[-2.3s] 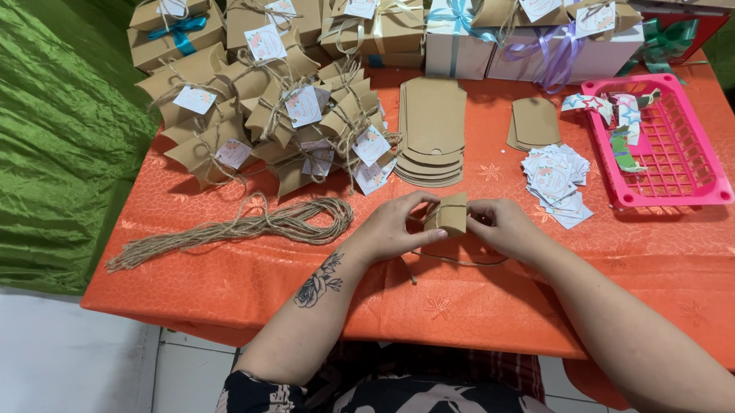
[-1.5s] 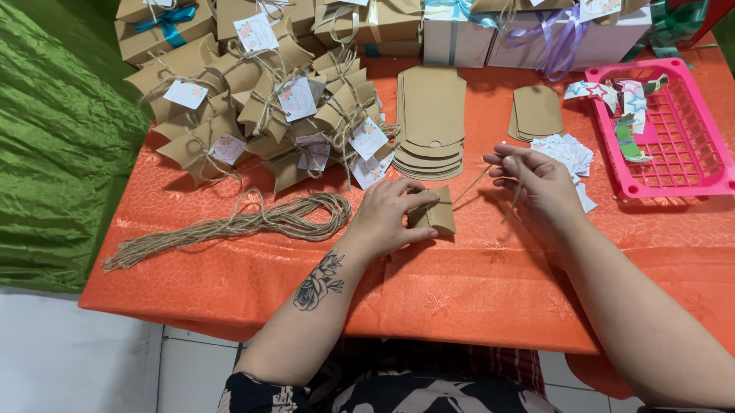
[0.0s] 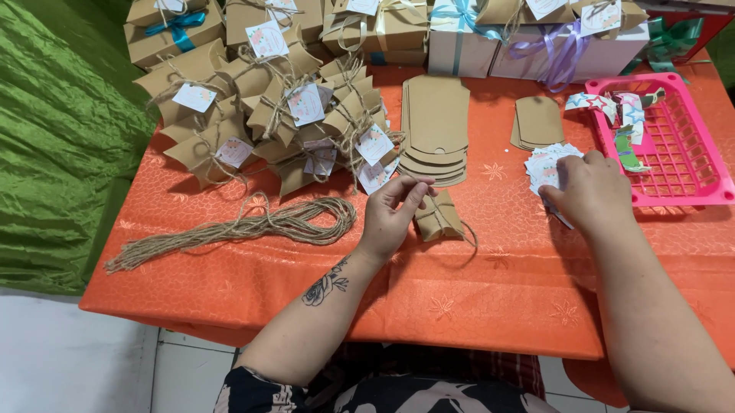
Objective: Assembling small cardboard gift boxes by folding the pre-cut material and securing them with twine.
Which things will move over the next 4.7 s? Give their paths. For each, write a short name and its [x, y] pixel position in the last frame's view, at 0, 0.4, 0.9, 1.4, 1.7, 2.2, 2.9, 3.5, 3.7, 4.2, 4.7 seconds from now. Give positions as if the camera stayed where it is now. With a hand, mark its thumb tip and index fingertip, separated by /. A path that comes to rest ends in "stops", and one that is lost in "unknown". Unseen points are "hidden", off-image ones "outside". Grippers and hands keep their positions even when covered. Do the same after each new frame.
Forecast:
piece of jute twine: [439, 216] [438, 216] [436, 217] [437, 217] [442, 229] [442, 228] [446, 223] [475, 210] [478, 206] [464, 236] [458, 237]
white printed gift tag: hidden [556, 170] [552, 166] [502, 172] [463, 206] [467, 210] [471, 209] [468, 205] [471, 205] [505, 234] [499, 245]
left hand: [423, 187]/[433, 183] [424, 188]/[426, 169] [422, 188]/[414, 170] [432, 193]/[432, 188] [441, 203]/[444, 192] [446, 209]/[449, 200] [451, 214]/[455, 209] [451, 209]/[451, 203] [454, 211]/[454, 205] [444, 212]/[444, 188] [443, 239]/[426, 193]
right hand: [544, 190]/[564, 169] [563, 166]/[562, 161] [569, 155]/[570, 154] [522, 174]/[505, 168] [485, 203]/[459, 198] [488, 205]/[459, 197] [471, 204]/[467, 204] [538, 168]/[535, 170] [516, 178]/[511, 180] [503, 174]/[504, 177] [480, 206]/[479, 200]

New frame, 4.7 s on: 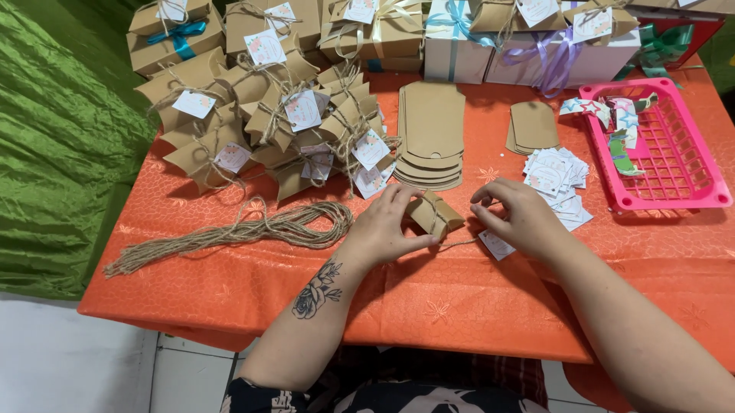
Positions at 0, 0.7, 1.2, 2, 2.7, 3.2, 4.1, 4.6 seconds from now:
small kraft pillow box: [435, 216] [439, 223] [437, 221] [446, 229] [444, 226] [448, 228] stops
piece of jute twine: [454, 241] [440, 221] [440, 220] [444, 225] [441, 228] [447, 225] stops
left hand: [438, 242]/[421, 197] [414, 228]/[434, 199] [448, 251]/[436, 198] [440, 262]/[445, 204] [415, 225]/[412, 221] [440, 243]/[438, 203] [434, 243]/[433, 208] [451, 252]/[438, 208]
right hand: [475, 210]/[474, 204] [455, 238]/[451, 210] [459, 240]/[451, 213] [474, 216]/[461, 204] [448, 252]/[446, 206] [462, 240]/[462, 199] [487, 227]/[464, 216] [487, 228]/[466, 220]

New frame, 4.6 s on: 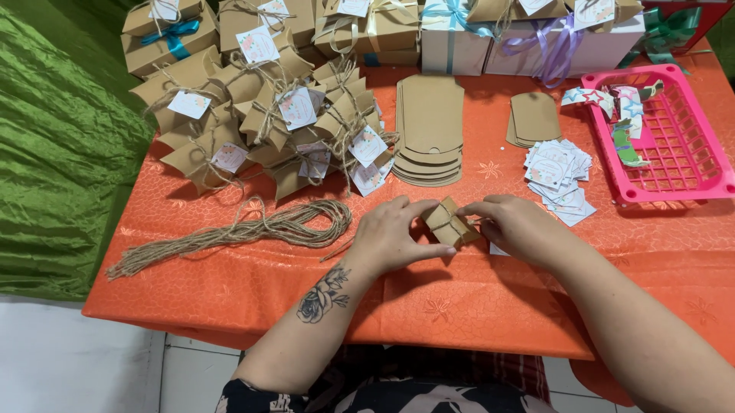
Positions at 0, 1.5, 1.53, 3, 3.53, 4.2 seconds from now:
piece of jute twine: [450, 221] [451, 224] [450, 223] [441, 231] [432, 236] [436, 223]
white printed gift tag: [497, 248] [481, 230] [478, 229] hidden hidden hidden
left hand: [449, 248]/[436, 204] [443, 257]/[441, 206] [443, 257]/[441, 206] [443, 256]/[444, 207] [443, 237]/[436, 220] [433, 217]/[436, 202]
right hand: [487, 223]/[466, 215] [482, 224]/[480, 220] [479, 225]/[477, 222] [447, 223]/[444, 220] [444, 224]/[449, 224] [437, 229]/[440, 223]

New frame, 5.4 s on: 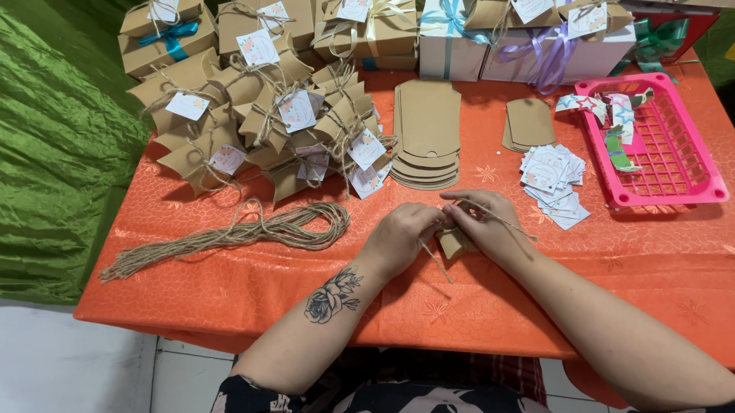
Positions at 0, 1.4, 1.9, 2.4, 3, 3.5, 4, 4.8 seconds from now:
small kraft pillow box: [454, 236] [448, 231] [447, 224] [447, 226] [450, 215] [448, 215] [447, 218] [436, 224]
piece of jute twine: [448, 224] [441, 216] [438, 225] [438, 235] [444, 232] [446, 218] [446, 217] [435, 219]
white printed gift tag: hidden hidden [467, 207] [465, 211] [469, 192] [461, 192] [466, 198] [458, 228]
left hand: [436, 225]/[441, 220] [435, 220]/[432, 220] [429, 222]/[426, 224] [432, 223]/[429, 222] [442, 234]/[435, 228] [434, 226]/[425, 222] [425, 224]/[420, 217] [419, 208]/[420, 206]
right hand: [449, 210]/[441, 195] [447, 221]/[444, 212] [449, 221]/[457, 190] [442, 218]/[445, 218] [451, 236]/[452, 227] [460, 215]/[455, 209] [483, 213]/[478, 199] [475, 242]/[463, 240]

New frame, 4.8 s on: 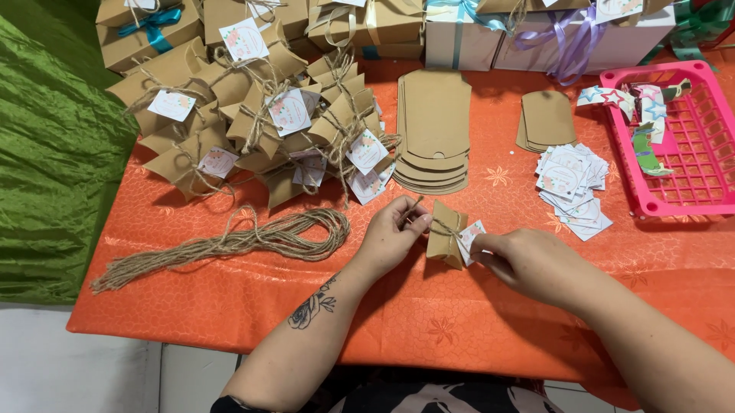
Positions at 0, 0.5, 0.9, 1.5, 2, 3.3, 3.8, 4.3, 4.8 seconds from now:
small kraft pillow box: [447, 236] [451, 249] [454, 248] [458, 250] [462, 250] [458, 232] stops
white printed gift tag: [471, 241] [480, 263] [480, 257] [487, 250] [485, 257] [479, 210] [470, 206] [469, 202] [478, 208]
left hand: [428, 219]/[428, 216] [437, 231]/[435, 228] [445, 229]/[446, 221] [460, 238]/[463, 229] [452, 239]/[450, 231] [448, 239]/[446, 234] [448, 236]/[453, 233] [446, 235]/[452, 229] [438, 233]/[443, 226]
right hand: [489, 257]/[476, 254] [458, 235]/[454, 243] [459, 233]/[448, 229] [460, 244]/[454, 232] [465, 229]/[456, 240] [465, 240]/[463, 239] [459, 237]/[460, 231] [462, 250]/[474, 253] [465, 253]/[479, 254]

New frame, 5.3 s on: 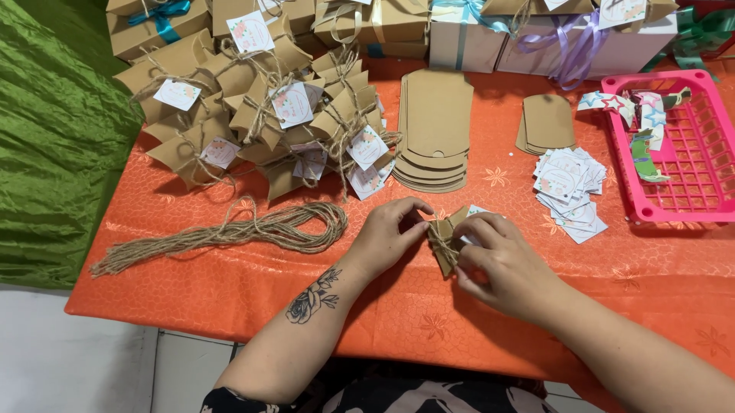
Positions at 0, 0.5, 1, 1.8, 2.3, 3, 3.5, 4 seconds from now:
small kraft pillow box: [450, 241] [455, 241] [456, 237] [457, 192] [438, 194] [199, 167] [225, 187] [225, 187]
piece of jute twine: [444, 242] [451, 240] [449, 236] [457, 187] [437, 190] [195, 161] [222, 181] [222, 181]
white printed gift tag: [477, 218] [481, 232] [482, 242] [463, 224] [444, 221] [221, 192] [239, 203] [239, 203]
left hand: [427, 223]/[433, 209] [427, 215]/[418, 217] [439, 237]/[438, 220] [435, 223]/[418, 174] [419, 210]/[410, 177] [180, 185]/[159, 165] [194, 182]/[175, 154] [458, 215]/[466, 188]
right hand: [454, 271]/[471, 270] [491, 211]/[482, 204] [469, 228]/[468, 210] [481, 206]/[478, 194] [475, 213]/[470, 198] [475, 214]/[468, 203] [470, 216]/[463, 206] [471, 215]/[468, 212]

